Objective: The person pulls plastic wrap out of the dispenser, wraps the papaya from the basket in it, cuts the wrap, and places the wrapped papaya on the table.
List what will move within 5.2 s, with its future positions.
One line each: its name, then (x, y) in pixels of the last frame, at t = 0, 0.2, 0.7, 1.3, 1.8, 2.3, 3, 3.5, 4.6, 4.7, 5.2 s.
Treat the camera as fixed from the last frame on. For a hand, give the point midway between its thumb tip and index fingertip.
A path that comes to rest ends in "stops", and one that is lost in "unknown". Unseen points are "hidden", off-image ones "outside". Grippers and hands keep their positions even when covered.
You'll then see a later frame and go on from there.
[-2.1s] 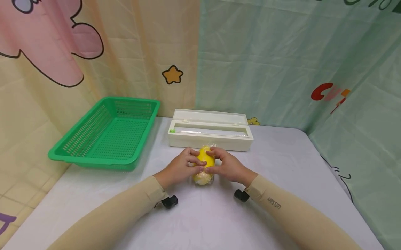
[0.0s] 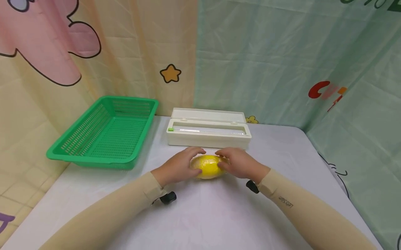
left hand: (202, 163) (200, 162) (202, 163) (205, 159) (204, 155) (199, 187) (201, 189) (201, 193) (199, 189) (199, 189) (202, 187)
right hand: (215, 161) (216, 163) (212, 166) (213, 161) (211, 158) (212, 162) (211, 167) (209, 168) stops

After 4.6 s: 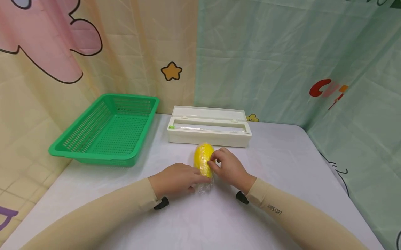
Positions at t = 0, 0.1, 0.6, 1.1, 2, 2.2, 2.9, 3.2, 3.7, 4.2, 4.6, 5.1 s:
left hand: (199, 186) (200, 186) (202, 184) (202, 174) (202, 163) (204, 165) (203, 160) (203, 164) (204, 156) (207, 158) (209, 157) (206, 156)
right hand: (209, 165) (209, 165) (209, 165) (203, 176) (203, 168) (203, 168) (204, 154) (205, 155) (205, 158) (206, 158) (207, 159) (206, 156)

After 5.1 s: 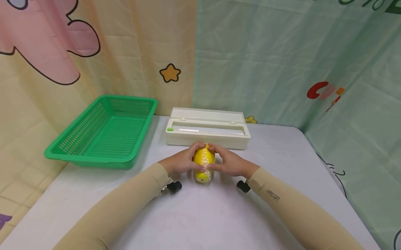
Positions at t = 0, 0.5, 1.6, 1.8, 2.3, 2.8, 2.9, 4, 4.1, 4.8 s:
yellow papaya in plastic wrap: (204, 164) (203, 164) (205, 165) (205, 165) (205, 165) (208, 165) (208, 165) (218, 167) (218, 168) (223, 169)
left hand: (205, 158) (204, 157) (205, 158) (206, 158) (202, 160) (202, 163) (203, 163) (212, 164) (213, 164) (221, 164)
right hand: (205, 158) (204, 158) (206, 155) (206, 155) (207, 157) (211, 157) (212, 157) (224, 164) (224, 164) (227, 162)

